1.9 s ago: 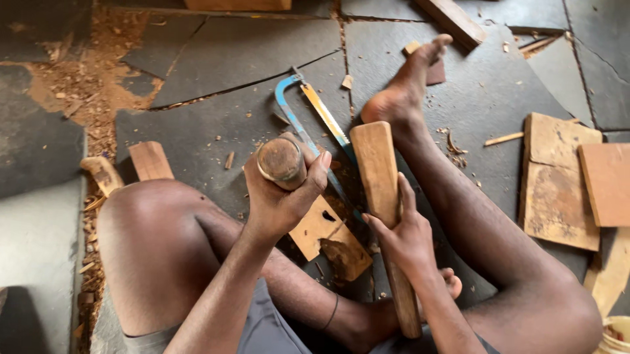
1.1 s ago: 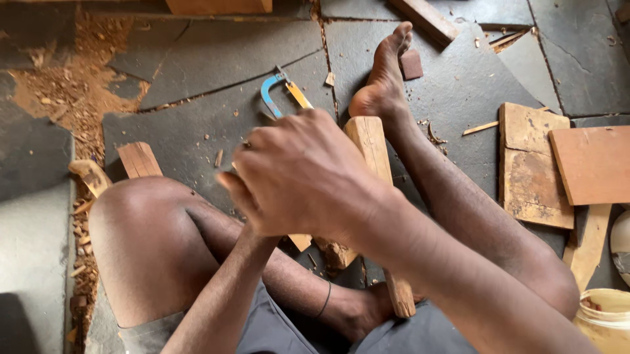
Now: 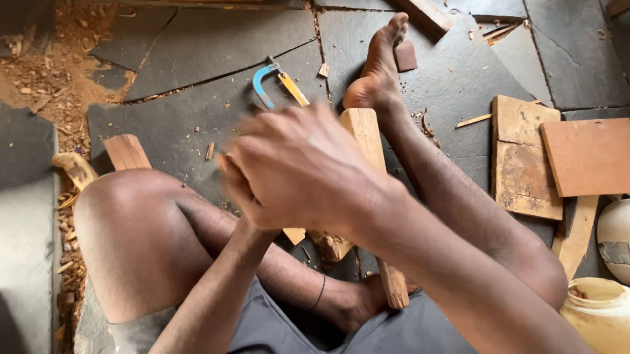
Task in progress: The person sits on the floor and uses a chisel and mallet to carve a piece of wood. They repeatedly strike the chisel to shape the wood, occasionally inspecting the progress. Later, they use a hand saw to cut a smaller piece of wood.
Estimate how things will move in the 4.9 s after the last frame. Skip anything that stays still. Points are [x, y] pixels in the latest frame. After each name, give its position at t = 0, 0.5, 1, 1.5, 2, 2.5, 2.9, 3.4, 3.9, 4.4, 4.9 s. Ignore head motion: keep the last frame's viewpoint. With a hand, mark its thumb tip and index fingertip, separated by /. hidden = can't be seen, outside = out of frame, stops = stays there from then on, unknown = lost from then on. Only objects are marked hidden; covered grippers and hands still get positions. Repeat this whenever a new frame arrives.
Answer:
wooden-handled chisel: hidden hidden hidden hidden [288, 161] [359, 158] [322, 162] [373, 121] [359, 125] [438, 164] [544, 216]
thin dark wood strip: hidden hidden hidden hidden hidden [273, 180] [267, 159] [267, 157] [257, 167] [265, 134] [305, 60]
left hand: [255, 153]/[275, 140] [290, 164]/[304, 157] [270, 156]/[283, 153] [272, 141]/[275, 141] [307, 154]/[289, 146] [262, 186]/[255, 182] [266, 172]/[257, 166] [260, 169]/[254, 161] [264, 189]/[241, 176] [251, 143]/[246, 138] [322, 93]/[311, 80]
right hand: [221, 162]/[252, 165] [265, 139]/[284, 150] [259, 151]/[291, 166] [244, 152]/[251, 157] [307, 215]/[313, 194] [335, 209]/[333, 197] [344, 204]/[345, 190] [330, 164]/[327, 156] [352, 173]/[347, 163] [371, 194]/[375, 175] [349, 176]/[357, 148]

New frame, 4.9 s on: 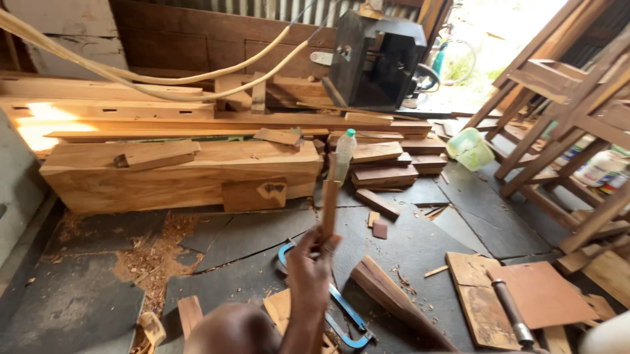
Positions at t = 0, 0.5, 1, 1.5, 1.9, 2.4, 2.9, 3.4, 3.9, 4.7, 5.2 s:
blue hacksaw: [335, 307] [335, 307] [335, 307] [335, 307] [335, 307] [337, 252] [308, 270] [303, 266] [310, 262] [307, 265] [306, 270]
thin dark wood strip: [327, 221] [313, 219] [295, 236] [301, 238] [297, 254] [293, 260] [297, 271] [298, 267] stops
light wooden board with hole and broken end: [281, 311] [281, 311] [281, 311] [311, 331] [313, 312] [316, 292] stops
left hand: [337, 239]/[331, 232] [308, 233]/[319, 229] [289, 251]/[294, 250] [294, 253]/[295, 249] [292, 265]/[292, 264] [290, 273]/[287, 269] [292, 282]/[289, 272] [292, 278]/[290, 270] [289, 276]/[290, 267] [296, 281]/[292, 270] [297, 286]/[294, 280]
right hand: [362, 299]/[366, 277] [371, 266]/[380, 240] [368, 264]/[377, 235] [333, 335]/[341, 318] outside/[323, 302] [345, 295]/[359, 278] [326, 320]/[328, 299] [321, 334]/[320, 303] [327, 324]/[328, 300] [327, 328]/[328, 306] [318, 341]/[320, 310]

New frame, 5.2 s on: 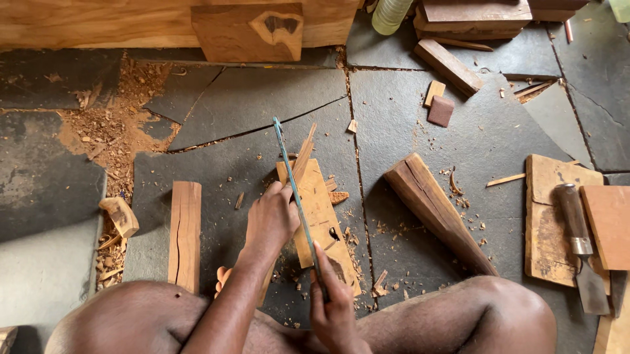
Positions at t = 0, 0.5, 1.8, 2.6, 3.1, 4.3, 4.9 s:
blue hacksaw: [298, 199] [297, 198] [292, 163] [303, 184] [301, 189] [297, 156] [293, 175]
left hand: [291, 202]/[288, 193] [286, 204]/[285, 187] [291, 202]/[288, 180] [293, 203]/[290, 179] [293, 204]/[290, 179] stops
right hand: [314, 277]/[319, 243] [309, 277]/[315, 242] [307, 229]/[313, 198] [321, 255]/[326, 226] [323, 265]/[327, 236] [324, 236]/[327, 209] [317, 251]/[317, 225]

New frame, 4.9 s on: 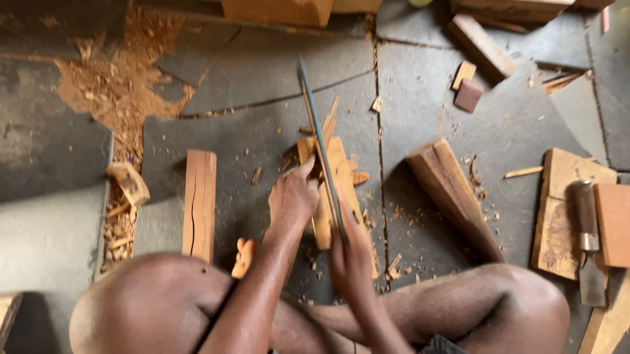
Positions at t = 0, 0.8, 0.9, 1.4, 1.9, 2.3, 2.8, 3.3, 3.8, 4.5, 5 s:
blue hacksaw: [321, 148] [327, 177] [328, 178] [325, 146] [328, 170] [318, 138] [328, 161] [335, 185] [333, 194] [311, 134] [316, 122]
left hand: [312, 181]/[310, 154] [317, 176]/[309, 153] stops
right hand: [338, 227]/[339, 200] [345, 260]/[352, 227] [345, 265]/[352, 231] [344, 238]/[349, 209] [344, 241]/[348, 213] [340, 225]/[344, 194] [342, 239]/[351, 211] [350, 255]/[356, 223] [348, 261]/[352, 229] [331, 204]/[335, 170] [342, 197]/[337, 175]

